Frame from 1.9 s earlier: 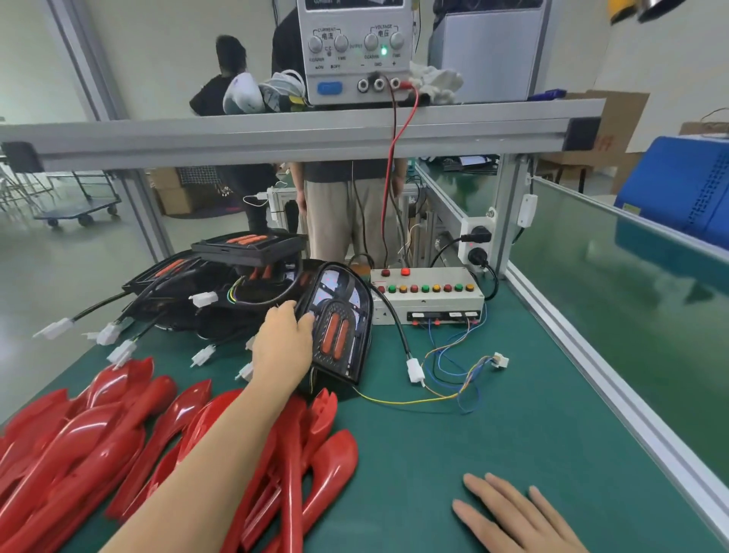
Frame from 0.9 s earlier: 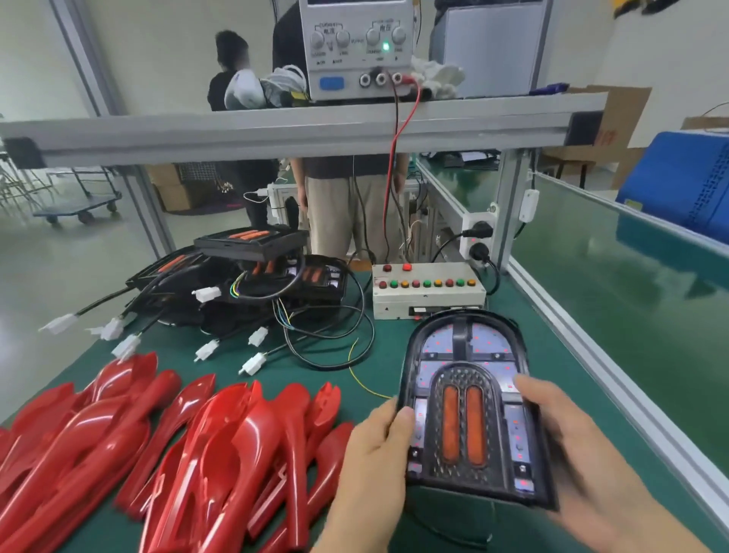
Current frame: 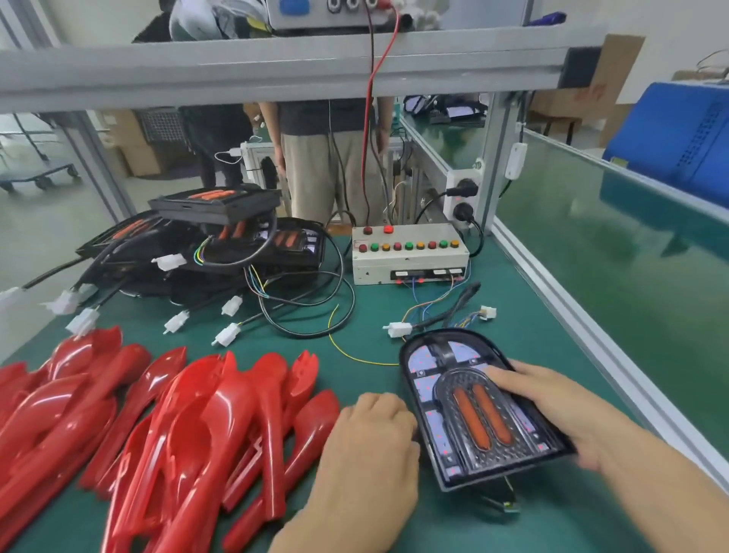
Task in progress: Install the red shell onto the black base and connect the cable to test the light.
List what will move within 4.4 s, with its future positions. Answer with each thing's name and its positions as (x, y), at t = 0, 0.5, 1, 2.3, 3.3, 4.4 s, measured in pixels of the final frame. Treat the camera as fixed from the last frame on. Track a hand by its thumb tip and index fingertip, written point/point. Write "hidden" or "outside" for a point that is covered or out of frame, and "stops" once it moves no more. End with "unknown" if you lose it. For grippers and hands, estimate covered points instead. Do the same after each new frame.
black tail light base with cable: (478, 405) (444, 359) (431, 363) (432, 362) (441, 365) (441, 355)
left hand: (419, 443)/(422, 435) (350, 355)/(347, 337) (316, 349)/(310, 330) (372, 299)/(371, 286) (383, 320)/(380, 307) (437, 271)/(432, 283)
right hand: (477, 379)/(463, 383) (447, 336)/(440, 345) (440, 350)/(428, 336) (484, 341)/(464, 328) (472, 352)/(482, 359) (466, 355)/(470, 307)

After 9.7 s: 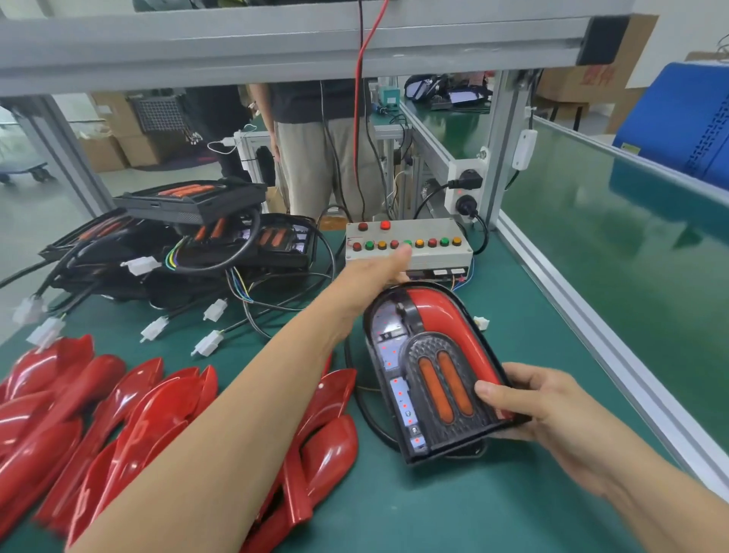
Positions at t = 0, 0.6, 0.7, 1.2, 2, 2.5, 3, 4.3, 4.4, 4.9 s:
black tail light base with cable: (440, 372) hidden hidden hidden (401, 377) (439, 369) (447, 357) (460, 344) (458, 343) (459, 325)
curved red plastic shell: (462, 328) hidden hidden hidden hidden (467, 345) (476, 337) (486, 321) (483, 320) (488, 299)
curved red plastic shell: hidden hidden hidden hidden (391, 305) (417, 359) (401, 349) (418, 342) (416, 341) (415, 326)

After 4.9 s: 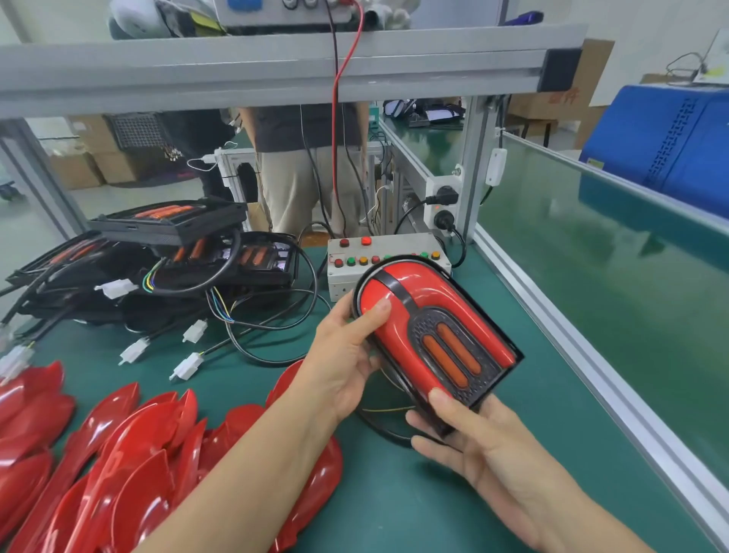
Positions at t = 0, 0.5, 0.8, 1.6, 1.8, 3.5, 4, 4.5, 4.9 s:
black tail light base with cable: (437, 339) (432, 338) (437, 338) (433, 318) (435, 324) hidden hidden hidden (483, 340)
curved red plastic shell: (465, 312) (457, 311) (464, 312) (462, 289) (464, 295) hidden hidden hidden (516, 331)
curved red plastic shell: (396, 341) (385, 340) (393, 338) (388, 314) (390, 319) hidden hidden hidden (450, 328)
left hand: (394, 303)/(393, 287) (383, 306)/(387, 291) (391, 304)/(389, 294) (431, 349)/(414, 326) (430, 350)/(412, 331) unknown
right hand: (432, 403)/(422, 376) (417, 410)/(408, 382) (420, 403)/(414, 380) (415, 387)/(408, 373) (416, 391)/(415, 380) unknown

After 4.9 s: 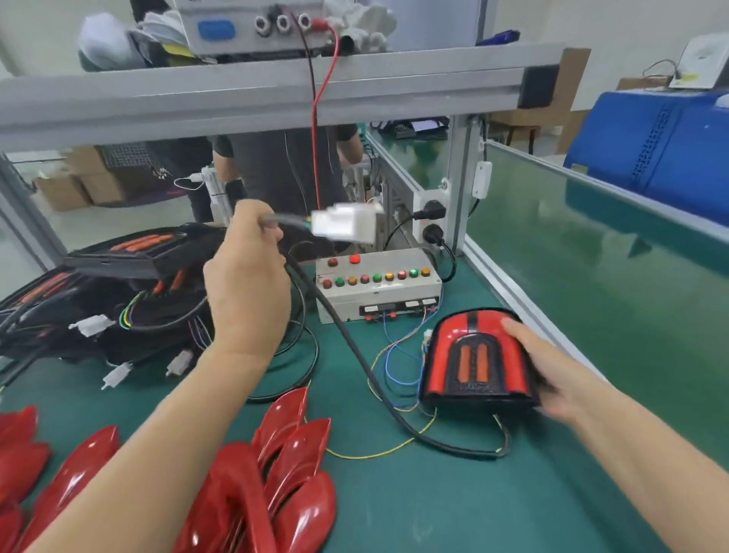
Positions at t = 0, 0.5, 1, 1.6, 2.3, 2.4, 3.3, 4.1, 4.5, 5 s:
black tail light base with cable: (478, 359) (459, 351) (459, 351) (459, 351) (459, 351) (459, 351) (459, 351) (464, 347) (535, 342) (472, 353)
curved red plastic shell: (510, 351) (483, 348) (483, 348) (483, 348) (483, 348) (483, 348) (483, 348) (497, 336) (576, 345) (509, 345)
curved red plastic shell: (443, 351) (428, 347) (428, 347) (428, 347) (428, 347) (428, 347) hidden (432, 337) (502, 322) (442, 346)
white test connector with colored wires: (428, 336) (428, 336) (428, 336) (411, 352) (396, 366) (388, 357) (361, 337) (372, 333) (395, 378) (413, 383)
left hand: (257, 236)/(269, 223) (385, 248)/(393, 243) (387, 384)/(391, 382) (360, 334)/(377, 328) (393, 362)/(397, 357) (378, 354)/(386, 348) (363, 337)/(373, 342) (377, 332)/(385, 315) (396, 367)/(415, 361) (379, 335)/(387, 317)
right hand: (492, 324)/(477, 341) (382, 386)/(370, 359) (487, 296)/(480, 297) (455, 330)/(452, 335) (447, 342)/(442, 326) (443, 337)/(441, 334) (383, 318)/(380, 319) (477, 354)/(477, 362) (549, 356)/(544, 351) (508, 344)/(478, 352)

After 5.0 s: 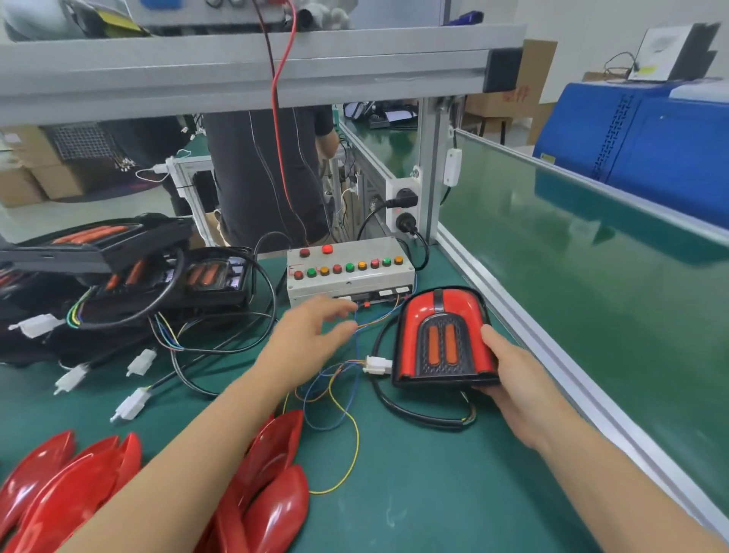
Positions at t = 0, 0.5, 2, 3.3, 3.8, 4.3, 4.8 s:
black tail light base with cable: (443, 337) (455, 348) (459, 341) (469, 332) stops
curved red plastic shell: (476, 327) (480, 334) (487, 325) (506, 320) (512, 324) (513, 324) (503, 325)
curved red plastic shell: (410, 331) (418, 346) (424, 335) (430, 324) (433, 324) (433, 323) (428, 328)
left hand: (351, 324)/(359, 306) (295, 296)/(298, 279) (377, 301)/(382, 248) (383, 296)/(386, 258) (377, 299)/(385, 256) (381, 290)/(383, 255) (379, 285)/(382, 262)
right hand: (478, 328)/(449, 337) (489, 340)/(461, 350) (499, 338)/(466, 343) (514, 333)/(477, 324) (516, 336)/(478, 328) (514, 335)/(477, 327) (508, 332)/(475, 328)

